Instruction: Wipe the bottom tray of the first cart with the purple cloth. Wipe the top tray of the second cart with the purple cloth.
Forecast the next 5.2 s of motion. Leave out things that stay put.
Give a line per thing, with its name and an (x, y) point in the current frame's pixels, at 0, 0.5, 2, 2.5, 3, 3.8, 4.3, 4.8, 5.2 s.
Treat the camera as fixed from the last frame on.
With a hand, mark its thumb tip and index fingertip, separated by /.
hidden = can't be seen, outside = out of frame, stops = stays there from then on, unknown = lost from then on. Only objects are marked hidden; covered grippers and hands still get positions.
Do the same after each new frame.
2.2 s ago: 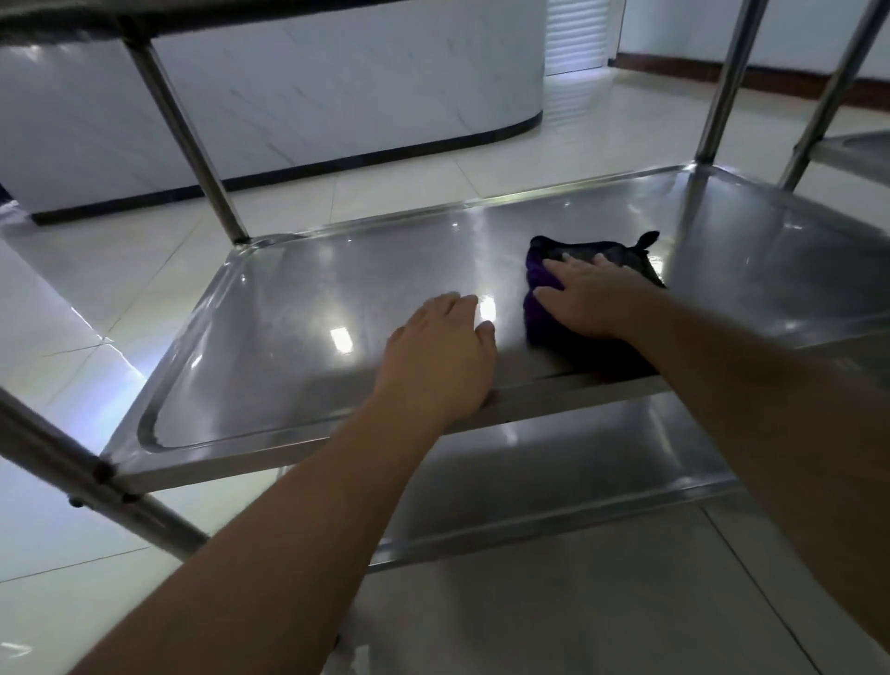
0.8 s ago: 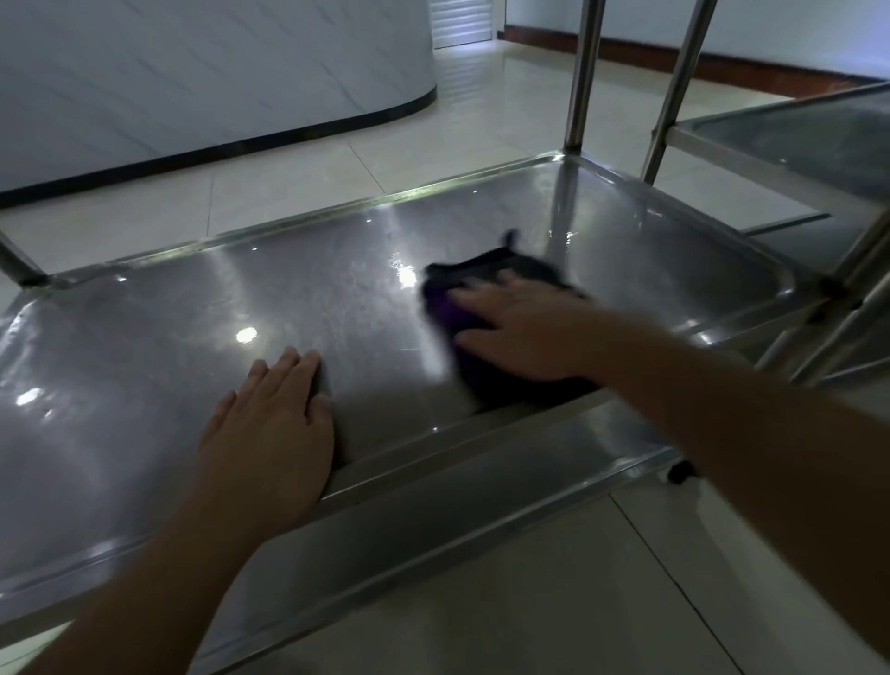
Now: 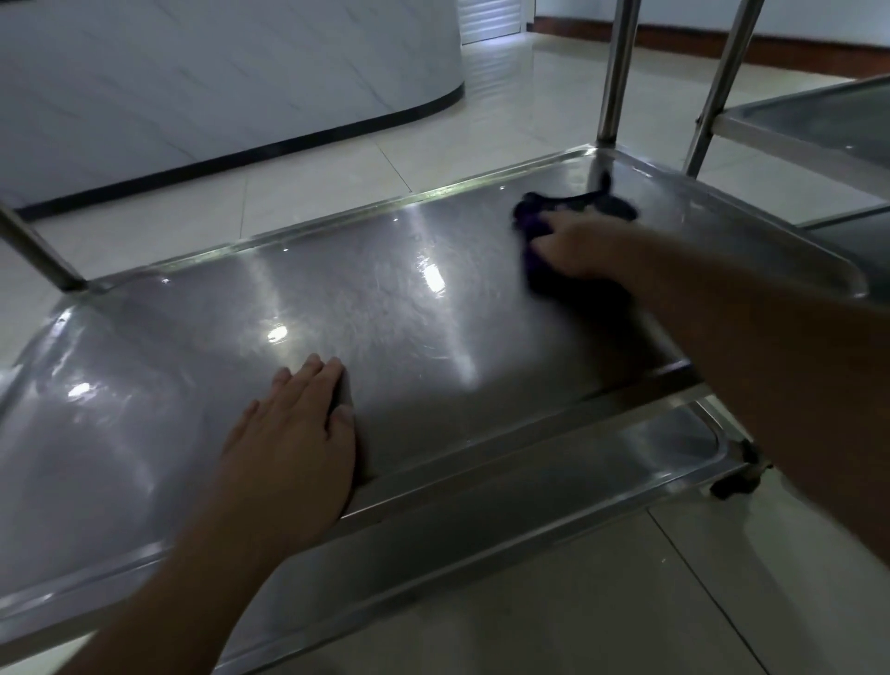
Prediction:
purple cloth: (570, 241) (540, 253) (690, 350) (417, 452) (365, 486) hidden hidden hidden outside
left hand: (337, 397)/(332, 349) (338, 399)/(330, 351) (337, 399)/(333, 392) (290, 394)/(298, 355) (91, 550)/(131, 534) unknown
right hand: (527, 253)/(539, 225) (530, 249)/(510, 225) (631, 343)/(649, 319) (365, 473)/(391, 439) (302, 430)/(382, 474) unknown

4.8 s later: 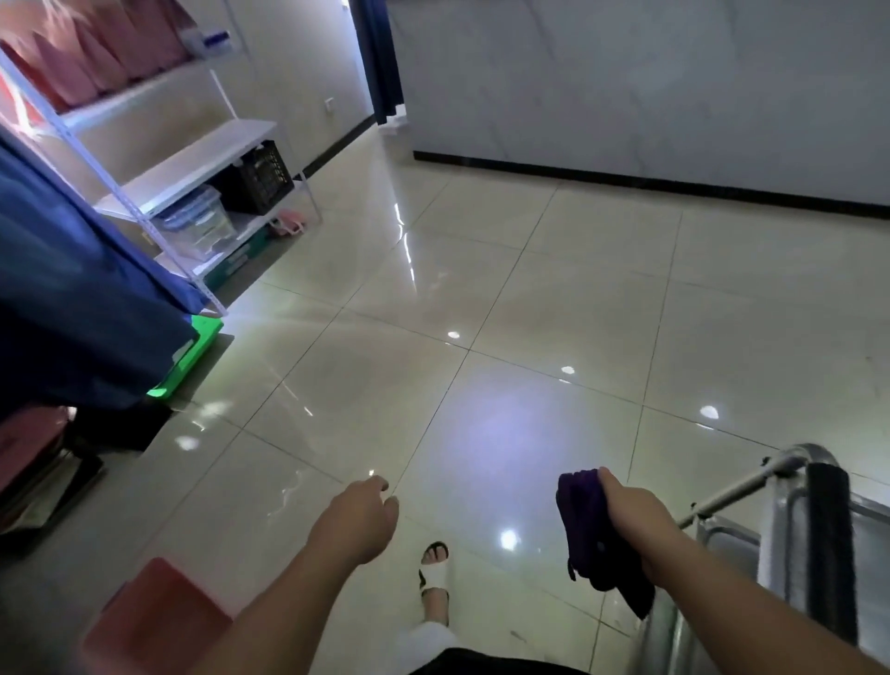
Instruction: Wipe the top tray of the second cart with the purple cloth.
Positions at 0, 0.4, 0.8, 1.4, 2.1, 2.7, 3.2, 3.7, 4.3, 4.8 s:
purple cloth: (595, 536) (606, 399) (675, 320) (828, 254) outside outside outside outside outside outside
left hand: (390, 494)/(383, 482) (455, 328)/(454, 326) (581, 249)/(581, 252) (743, 184)/(739, 189) outside outside outside outside outside outside
right hand: (601, 472)/(592, 519) (629, 355)/(612, 389) (714, 286)/(685, 313) (883, 228)/(845, 250) outside outside outside outside outside outside

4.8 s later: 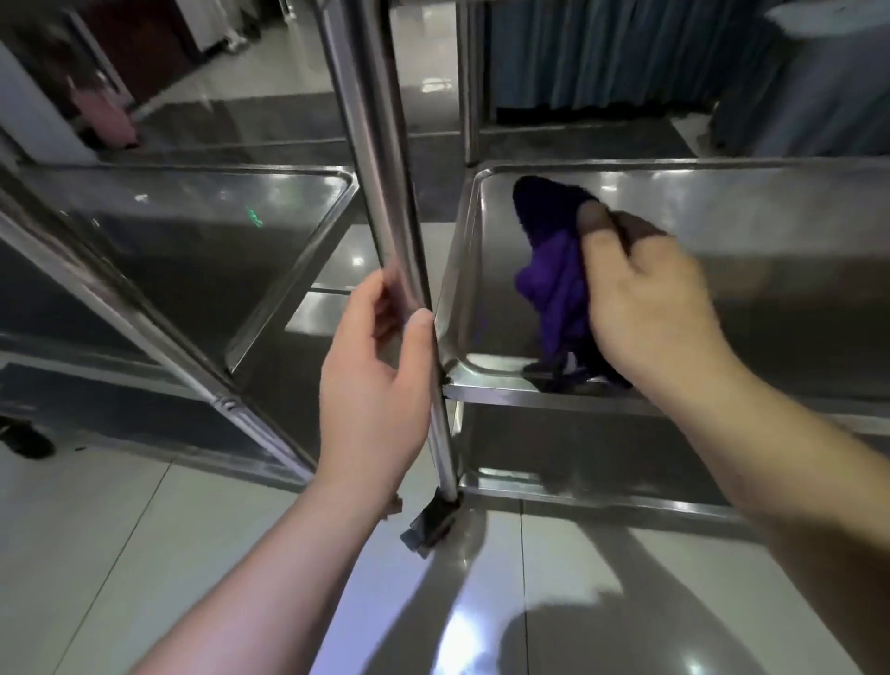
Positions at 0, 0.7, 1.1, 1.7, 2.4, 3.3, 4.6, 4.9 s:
purple cloth: (560, 278) (494, 241) (484, 332) (651, 325) (825, 281) (630, 365) (648, 305) (639, 347)
left hand: (419, 314)/(401, 273) (418, 312)/(411, 276) (420, 319)/(414, 289) (459, 315)/(446, 311) (464, 311)/(467, 311) (454, 310)/(451, 303) (449, 304)/(442, 317) (446, 304)/(438, 313)
right hand: (590, 197)/(571, 265) (468, 228)/(479, 198) (441, 329)/(424, 295) (597, 314)/(622, 273) (786, 261)/(782, 256) (601, 356)/(588, 306) (608, 306)/(597, 284) (611, 347)/(606, 294)

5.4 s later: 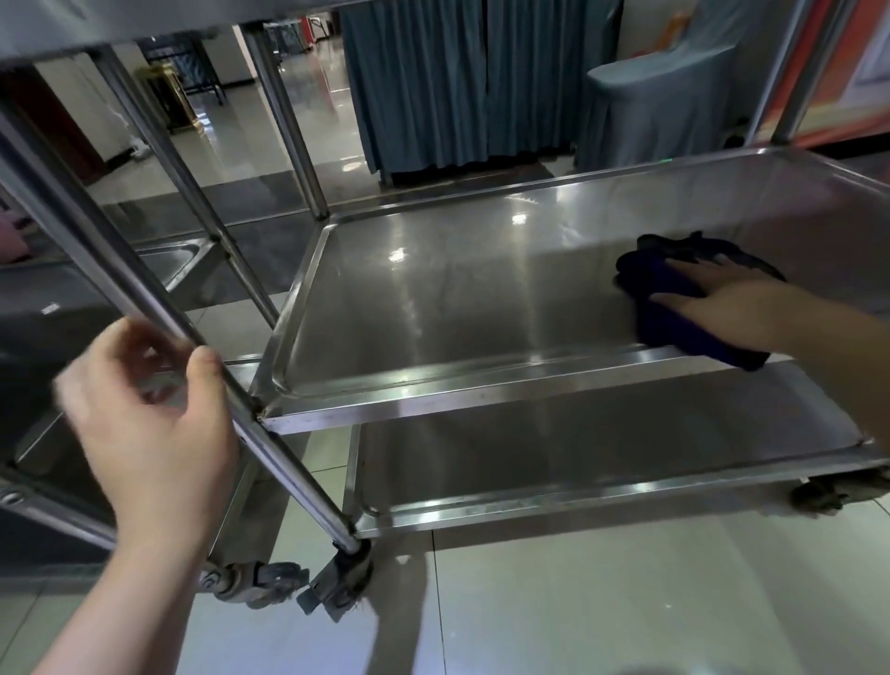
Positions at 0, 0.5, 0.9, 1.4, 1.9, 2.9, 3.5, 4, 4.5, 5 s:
purple cloth: (688, 298) (690, 298) (703, 296) outside (693, 235) outside (645, 281) outside (797, 314) (797, 345)
left hand: (192, 350)/(170, 343) (565, 329)/(548, 304) (605, 314)/(571, 284) (599, 320)/(569, 286) (605, 317)/(570, 277) (607, 321)/(565, 285) (606, 323)/(564, 285) (610, 319)/(568, 284) (606, 324)/(567, 287) (597, 326)/(571, 290)
right hand: (647, 297)/(652, 273) (650, 291)/(655, 254) (679, 294)/(667, 258) (886, 242)/outside (662, 234)/(645, 209) outside (628, 285)/(609, 252) outside (785, 298)/(755, 281) (800, 329)/(804, 353)

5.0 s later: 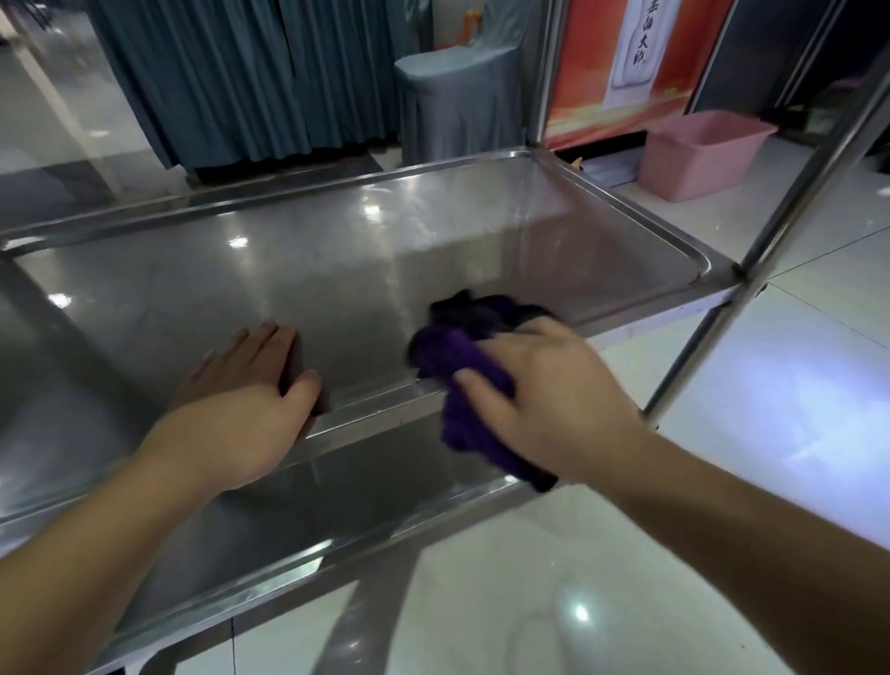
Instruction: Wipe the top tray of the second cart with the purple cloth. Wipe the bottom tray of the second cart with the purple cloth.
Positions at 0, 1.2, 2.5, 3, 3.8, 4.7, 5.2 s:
purple cloth: (476, 379) (356, 434) (219, 660) (95, 614) (139, 488) (394, 473) (129, 609)
left hand: (309, 373)/(290, 327) (288, 365)/(280, 339) outside outside outside outside outside
right hand: (470, 365)/(489, 384) (335, 409)/(363, 429) (183, 595)/(197, 625) (81, 571)/(117, 608) (101, 492)/(123, 456) (367, 476)/(385, 442) (102, 631)/(120, 590)

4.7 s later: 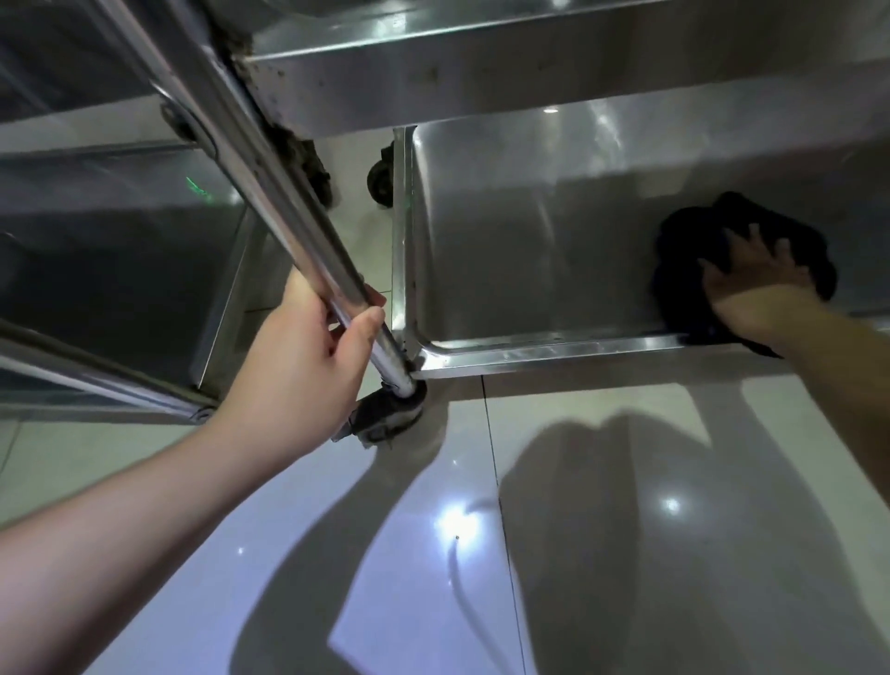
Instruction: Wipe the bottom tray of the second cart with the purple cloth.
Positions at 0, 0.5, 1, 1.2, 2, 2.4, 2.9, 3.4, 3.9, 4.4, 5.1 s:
purple cloth: (737, 271) (438, 324) (832, 256) (766, 232) (582, 203) (432, 308) (828, 265) (571, 232) (666, 281) (746, 276) (740, 273)
left hand: (369, 313)/(356, 302) (352, 298)/(333, 282) (363, 300)/(347, 280) (366, 298)/(346, 283) (371, 298)/(358, 282) (377, 301)/(353, 283) (374, 299)/(359, 280) (369, 302)/(357, 280) (369, 300)/(345, 284) (419, 416)/(393, 433) (659, 259)/(619, 238)
right hand: (701, 265)/(723, 231) (422, 333)/(424, 306) (800, 241)/(803, 221) (709, 202)/(734, 181) (542, 196)/(560, 165) (395, 316)/(378, 280) (780, 246)/(805, 213) (534, 232)/(537, 198) (637, 292)/(619, 248) (716, 279)/(704, 238) (713, 280)/(705, 232)

